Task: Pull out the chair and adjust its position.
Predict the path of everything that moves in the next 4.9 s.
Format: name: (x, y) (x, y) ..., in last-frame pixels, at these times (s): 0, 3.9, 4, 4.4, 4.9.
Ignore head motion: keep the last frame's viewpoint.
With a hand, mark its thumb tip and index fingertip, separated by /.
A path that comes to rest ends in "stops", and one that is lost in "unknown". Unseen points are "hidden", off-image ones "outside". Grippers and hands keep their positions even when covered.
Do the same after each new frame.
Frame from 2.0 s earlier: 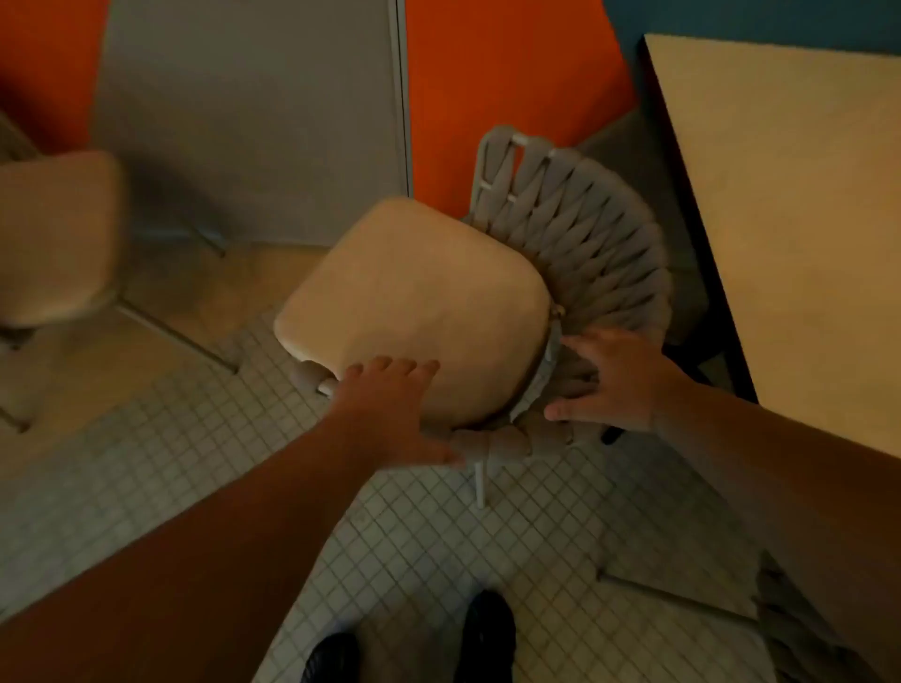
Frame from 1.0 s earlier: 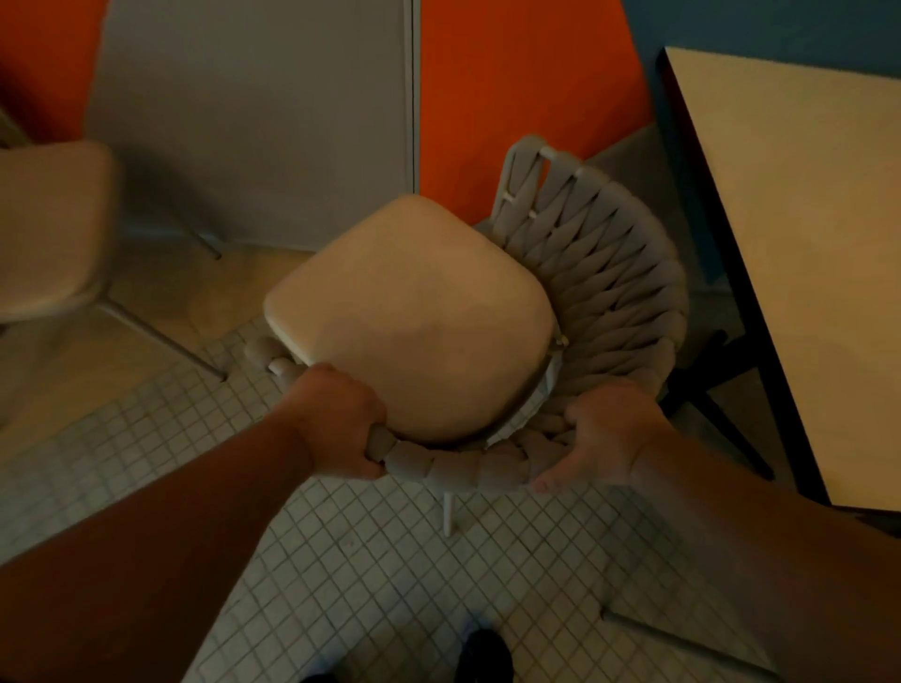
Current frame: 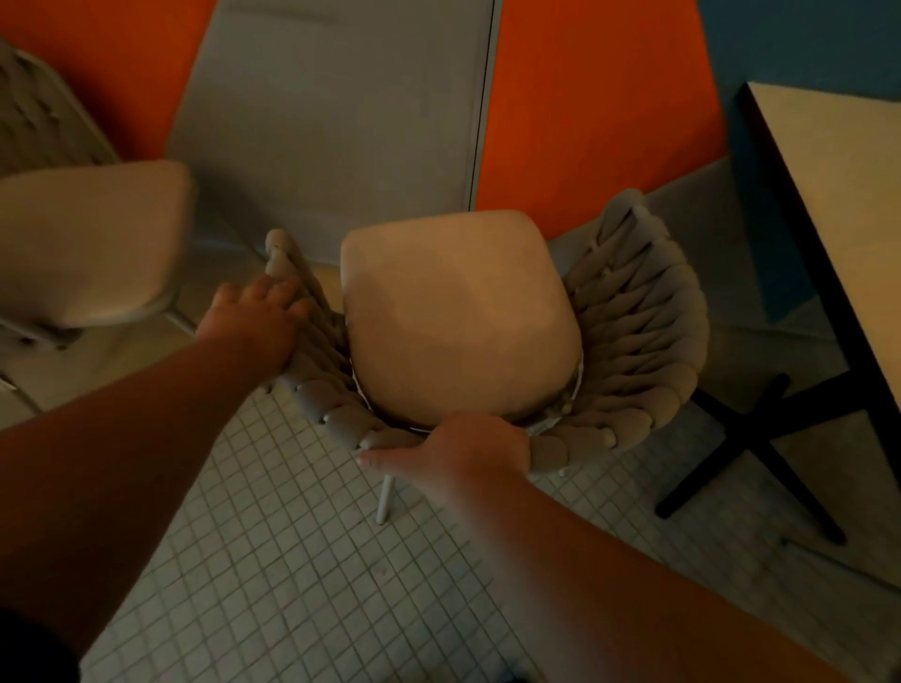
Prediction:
beige woven-back chair: (486, 345) (487, 362) (486, 363) (491, 367) (477, 359)
right hand: (353, 455)/(434, 478) (704, 510)/(667, 387) (694, 506)/(688, 417) (687, 505)/(660, 421) (624, 520)/(637, 447)

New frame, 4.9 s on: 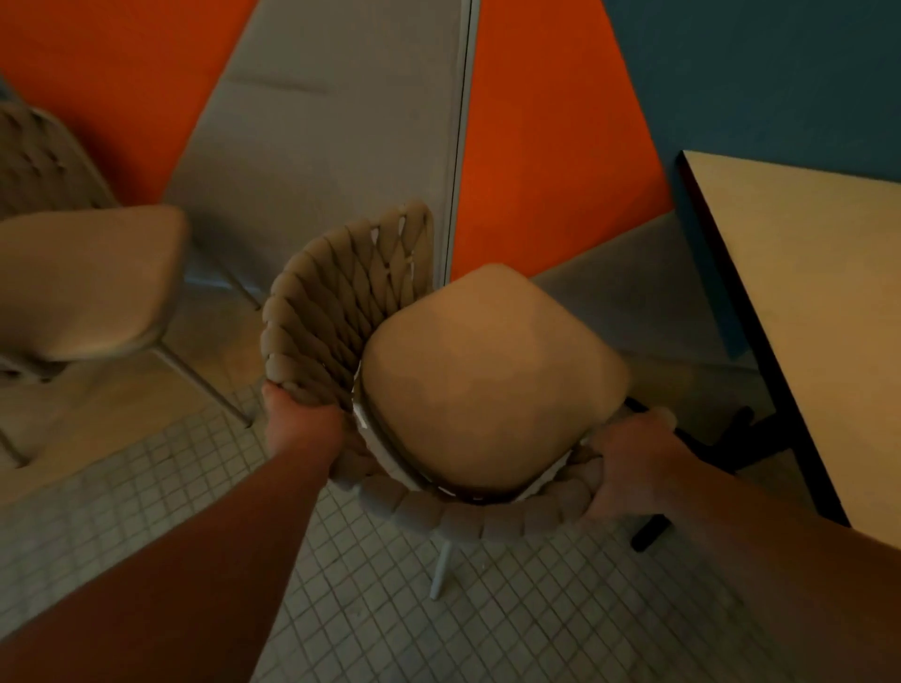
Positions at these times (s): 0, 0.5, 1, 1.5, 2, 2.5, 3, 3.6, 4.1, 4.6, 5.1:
beige woven-back chair: (443, 387) (447, 382) (440, 374) (434, 372) (438, 373) (437, 374) (419, 359) (441, 345) (461, 333) stops
left hand: (344, 413)/(289, 384) (325, 353)/(291, 312) (322, 332)/(297, 291) (328, 383)/(289, 371) (386, 444)/(334, 439) (369, 449)/(318, 421) (326, 387)/(288, 358) (354, 364)/(293, 362) (411, 452)/(387, 305) (460, 499)/(444, 323) outside/(751, 631)
right hand: (573, 533)/(591, 469) (479, 547)/(536, 501) (445, 523)/(503, 496) (438, 501)/(501, 475) (521, 454)/(523, 475) (499, 464)/(512, 472) (443, 444)/(451, 462) (453, 410)/(454, 447) (489, 460)/(604, 348) (602, 527)/(720, 398) outside

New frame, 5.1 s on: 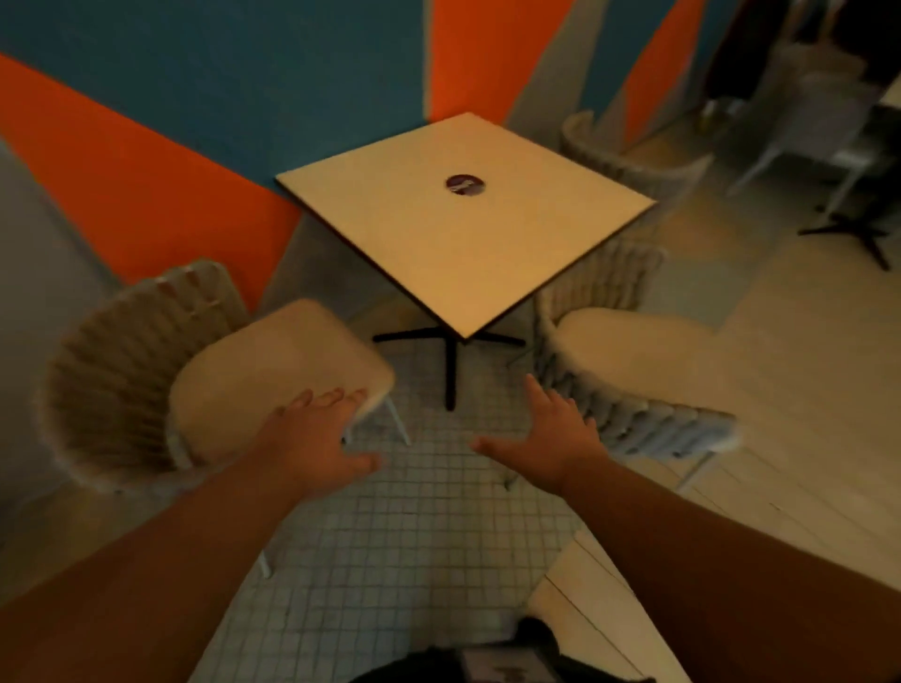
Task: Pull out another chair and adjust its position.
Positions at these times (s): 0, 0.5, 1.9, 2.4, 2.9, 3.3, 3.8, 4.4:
beige woven-back chair: (626, 359) (626, 359) (644, 353) (639, 358) (660, 354) (678, 370) (687, 367) (677, 380)
left hand: (390, 457)/(364, 382) (646, 479)/(580, 392) (634, 410)/(610, 377) (624, 417)/(596, 405) (688, 433)/(664, 428) (759, 450)/(734, 450) (792, 452)/(755, 441) (607, 338)/(571, 343)
right hand: (470, 438)/(530, 371) (727, 508)/(776, 444) (659, 416)/(665, 383) (653, 413)/(674, 416) (717, 433)/(725, 424) (784, 418)/(772, 421) (792, 409)/(786, 416) (766, 409)/(752, 414)

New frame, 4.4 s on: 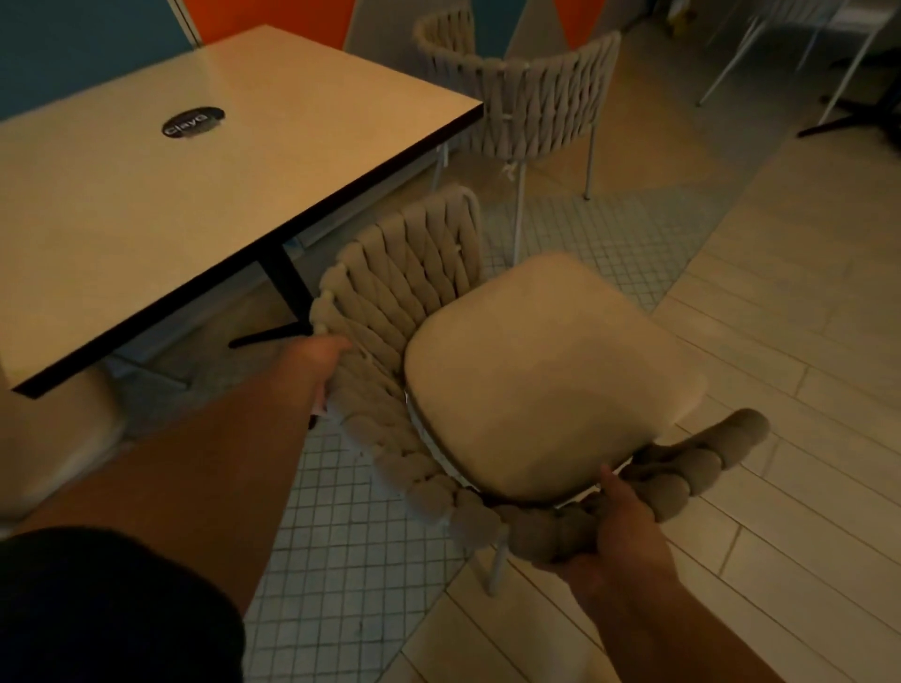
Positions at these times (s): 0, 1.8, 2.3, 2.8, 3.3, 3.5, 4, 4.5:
beige woven-back chair: (507, 394) (533, 397) (535, 396) (530, 396) (514, 391) (513, 396) (517, 405) (515, 406)
left hand: (359, 344)/(323, 353) (440, 458)/(382, 461) (408, 466)/(395, 377) (407, 486)/(379, 428) (482, 532)/(435, 451) (527, 547)/(457, 494) (585, 570)/(505, 542) (541, 516)/(470, 488)
right hand: (600, 463)/(593, 464) (740, 371)/(761, 390) (593, 556)/(608, 428) (598, 541)/(621, 498) (662, 496)/(645, 442) (696, 485)/(664, 430) (734, 480)/(690, 426) (719, 479)/(703, 350)

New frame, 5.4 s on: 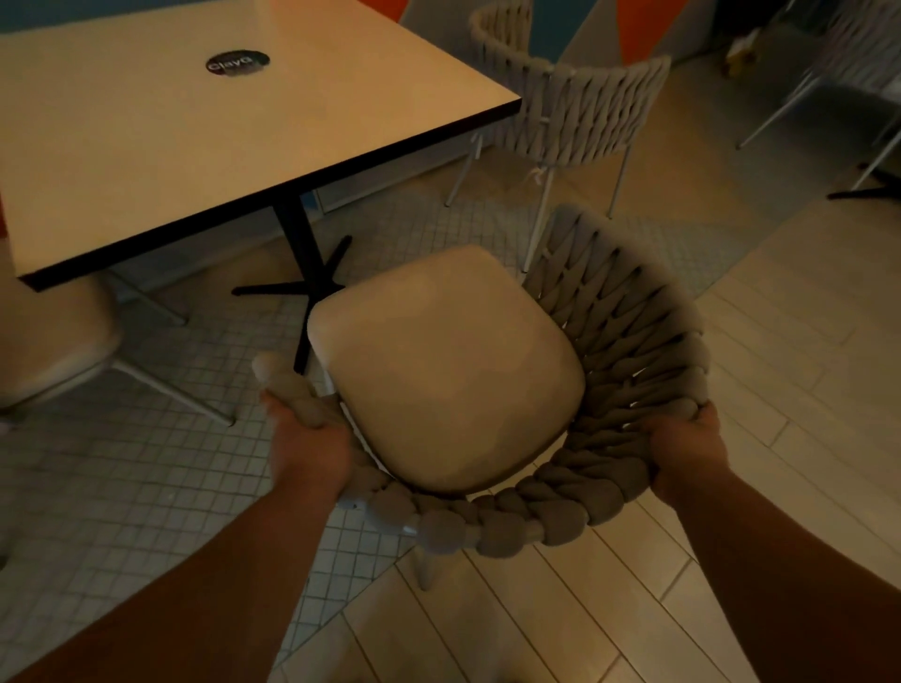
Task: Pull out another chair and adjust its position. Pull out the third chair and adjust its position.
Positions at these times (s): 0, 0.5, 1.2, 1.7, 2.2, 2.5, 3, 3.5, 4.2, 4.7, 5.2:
beige woven-back chair: (481, 387) (493, 298) (511, 165) stops
beige woven-back chair: (570, 101) (570, 101) (570, 101) (570, 101) (570, 101) (570, 101) (570, 101) (570, 101) (570, 101) (570, 101) (562, 76)

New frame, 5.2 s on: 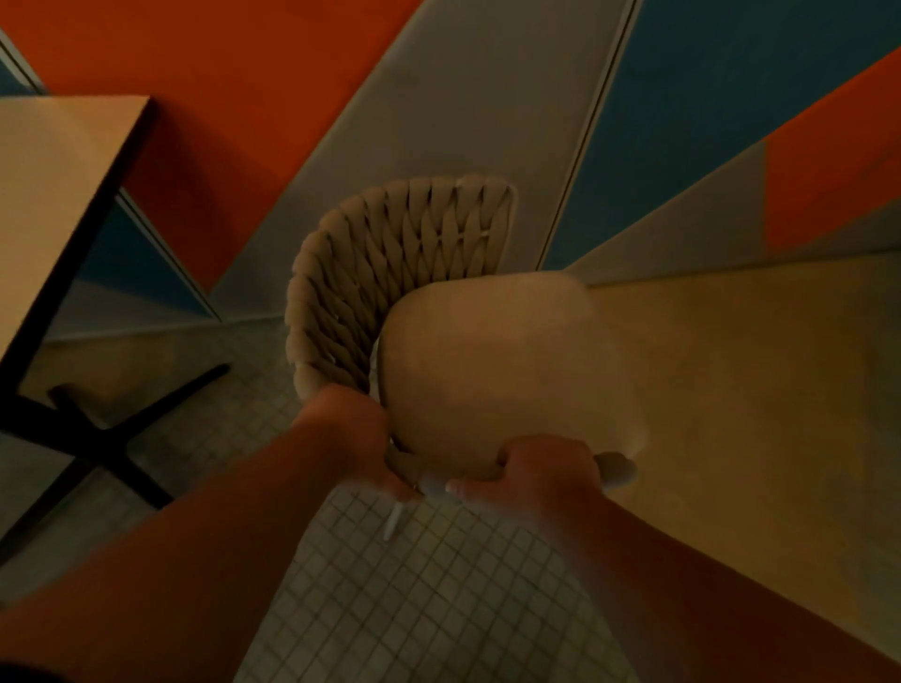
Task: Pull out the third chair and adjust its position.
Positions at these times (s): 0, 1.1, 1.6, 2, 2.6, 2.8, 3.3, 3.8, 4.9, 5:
beige woven-back chair: (458, 352) (446, 390) (447, 397) (437, 402) (436, 404) (436, 400) (433, 413) (428, 431) (416, 430) (416, 430)
left hand: (423, 501)/(387, 454) (543, 550)/(467, 542) (577, 549)/(496, 559) (506, 492)/(460, 450) (290, 393)/(221, 345) (264, 388)/(219, 374) (264, 424)/(242, 427) (307, 518)/(282, 532) (325, 569)/(315, 488) (328, 565)/(317, 488)
right hand: (447, 482)/(507, 483) (561, 525)/(591, 476) (595, 515)/(593, 460) (561, 447)/(580, 389) (570, 469)/(643, 468) (575, 474)/(644, 464) (594, 451)/(649, 434) (607, 393)/(636, 372) (441, 585)/(513, 551) (440, 585)/(514, 551)

